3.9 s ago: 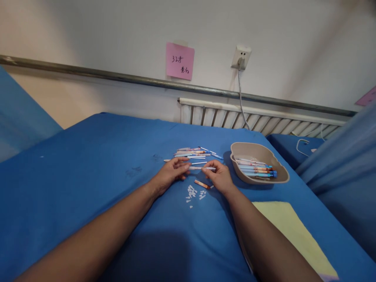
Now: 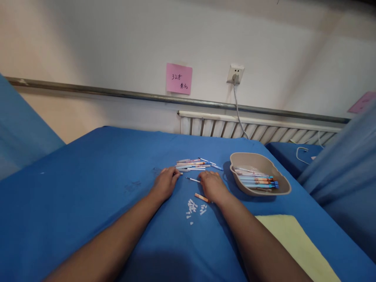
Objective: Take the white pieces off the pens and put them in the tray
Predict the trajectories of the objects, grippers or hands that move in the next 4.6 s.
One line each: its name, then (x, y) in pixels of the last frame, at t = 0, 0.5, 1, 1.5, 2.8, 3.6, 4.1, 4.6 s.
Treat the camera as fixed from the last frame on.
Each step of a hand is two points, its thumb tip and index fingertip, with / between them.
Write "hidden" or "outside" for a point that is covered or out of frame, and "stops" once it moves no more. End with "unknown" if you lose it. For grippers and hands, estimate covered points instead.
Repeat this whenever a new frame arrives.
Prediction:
cream pen front barrel: (180, 173) (180, 173) (180, 173) (180, 173) (180, 173) (175, 178) (179, 181) (181, 181)
white pen refill: (195, 180) (198, 176) (194, 178) (193, 179) (188, 185) (198, 179) (195, 182) (195, 184)
left hand: (180, 174)/(180, 177) (169, 164)/(168, 164) (183, 173)/(183, 173) (185, 177)/(185, 177) (190, 186)/(188, 176) (173, 178)/(173, 177) (182, 181)/(181, 182) (183, 181)/(183, 182)
right hand: (203, 182)/(199, 179) (204, 181)/(201, 179) (200, 181)/(198, 181) (200, 182)/(197, 182) (193, 188)/(188, 184) (199, 181)/(195, 178) (198, 185)/(193, 181) (198, 187)/(192, 184)

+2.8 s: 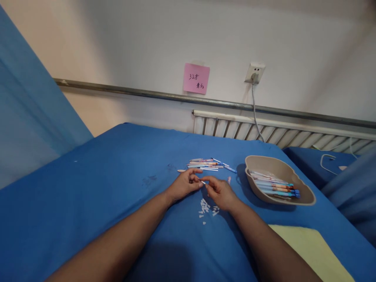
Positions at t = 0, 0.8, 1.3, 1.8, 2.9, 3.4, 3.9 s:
cream pen front barrel: (182, 171) (189, 174) (193, 177) (195, 177) (206, 191) (212, 189) (200, 178)
white pen refill: (203, 183) (212, 177) (209, 180) (208, 182) (214, 193) (220, 187) (206, 171)
left hand: (204, 184)/(202, 174) (187, 175)/(187, 173) (196, 178)/(194, 179) (197, 178)/(196, 179) (212, 194)/(212, 194) (212, 192)/(212, 193) (204, 176)/(204, 180)
right hand: (207, 186)/(201, 181) (212, 179)/(208, 176) (212, 183)/(206, 179) (211, 186)/(205, 181) (215, 172)/(205, 177) (240, 161)/(216, 166) (227, 181)/(231, 179)

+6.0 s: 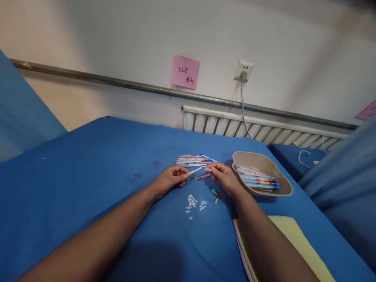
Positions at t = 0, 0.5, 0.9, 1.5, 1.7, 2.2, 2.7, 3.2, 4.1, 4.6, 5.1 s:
cream pen front barrel: (192, 172) (192, 177) (185, 178) (190, 175) (187, 175) (192, 178) (195, 179) (191, 171) (193, 177) stops
orange patterned pen rear barrel: (209, 169) (202, 173) (200, 177) (203, 175) (203, 175) (204, 173) (203, 175) (198, 166) (200, 172) stops
brown pen top: (218, 197) (218, 197) hidden hidden hidden hidden hidden (217, 197) (209, 166) stops
left hand: (190, 176)/(189, 175) (192, 179)/(191, 179) (193, 180)/(191, 178) (190, 172)/(188, 174) (190, 175)/(188, 171) (191, 182)/(187, 181) (196, 182)/(192, 180) (191, 174)/(191, 175) (194, 180)/(194, 179) stops
right hand: (211, 168)/(207, 169) (205, 172)/(202, 173) (198, 179)/(195, 178) (201, 176)/(198, 177) (201, 176)/(199, 177) (198, 177)/(200, 175) (194, 179)/(197, 177) (213, 196)/(222, 196) (210, 164)/(211, 162) (209, 165)/(210, 163) (207, 167)/(209, 164)

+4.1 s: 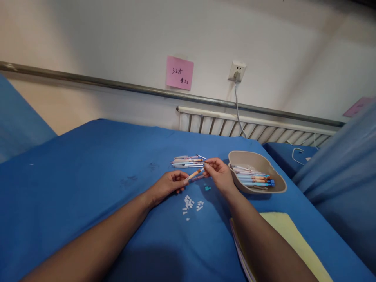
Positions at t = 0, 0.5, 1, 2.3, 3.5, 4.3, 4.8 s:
cream pen front barrel: (190, 178) (189, 178) (189, 178) (187, 174) (245, 150) (258, 165) (258, 165)
orange patterned pen rear barrel: (196, 173) (197, 173) (196, 172) (194, 168) (256, 144) (266, 166) (266, 167)
brown pen top: (205, 167) (204, 167) (203, 168) (200, 162) (265, 139) (273, 167) (272, 167)
left hand: (190, 181)/(190, 180) (191, 183)/(190, 181) (190, 180)/(191, 181) (189, 176)/(188, 176) (239, 155)/(235, 154) (250, 166)/(247, 165) (250, 166)/(248, 165)
right hand: (205, 165)/(207, 163) (204, 166)/(206, 163) (203, 168)/(205, 165) (200, 171)/(200, 171) (202, 167)/(197, 163) unknown

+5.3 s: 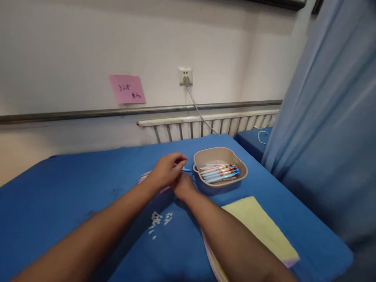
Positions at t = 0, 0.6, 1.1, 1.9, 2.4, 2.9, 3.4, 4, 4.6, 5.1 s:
bunch of pens and refills: (145, 177) (145, 177) (155, 178) (139, 205) (141, 215) (117, 227) (99, 239) stops
light blue pen front barrel: hidden (136, 223) (136, 223) (136, 223) (136, 223) (136, 223) (140, 220) (137, 226) (137, 219) (124, 218)
blue and orange patterned pen rear barrel: hidden hidden hidden hidden hidden (168, 203) (163, 208) (149, 227) (129, 245) (129, 245)
left hand: (185, 164)/(187, 163) (135, 189)/(140, 183) (156, 180)/(159, 172) (155, 200)/(158, 196) (145, 200)/(149, 190) (128, 214)/(134, 210) (141, 224)/(147, 215) (142, 225)/(145, 220) (142, 217)/(144, 217) (131, 206)/(142, 208)

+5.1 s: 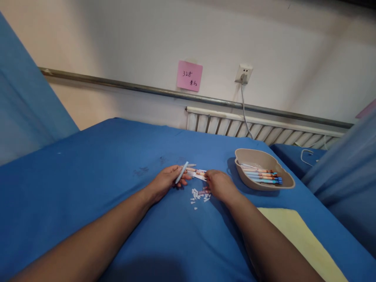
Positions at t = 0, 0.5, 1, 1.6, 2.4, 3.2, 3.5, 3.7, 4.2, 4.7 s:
light blue pen front barrel: (182, 173) (182, 173) (184, 175) (186, 177) (195, 184) (195, 187) (188, 182) (188, 183) (187, 182) (186, 180)
white pen refill: hidden (205, 178) (201, 179) (211, 169) (205, 178) (204, 178) (196, 168) (198, 169) (197, 168) (194, 164)
blue and orange patterned pen rear barrel: (209, 188) (209, 188) (209, 188) (209, 188) (209, 188) (209, 188) (209, 188) (208, 187) (210, 180) (211, 180)
left hand: (185, 167)/(189, 174) (186, 169)/(186, 173) (187, 172)/(187, 174) (190, 178)/(189, 176) (195, 187)/(194, 187) (197, 191)/(197, 190) (192, 183)/(192, 179) (192, 183)/(192, 179) (191, 181)/(191, 178) (190, 177)/(192, 177)
right hand: (209, 182)/(206, 179) (210, 181)/(208, 179) (207, 181)/(204, 179) (224, 161)/(221, 166) (209, 170)/(209, 175) (212, 168)/(204, 173) (211, 189)/(213, 187) (214, 195)/(212, 189) (216, 181)/(215, 182) (222, 173)/(220, 173)

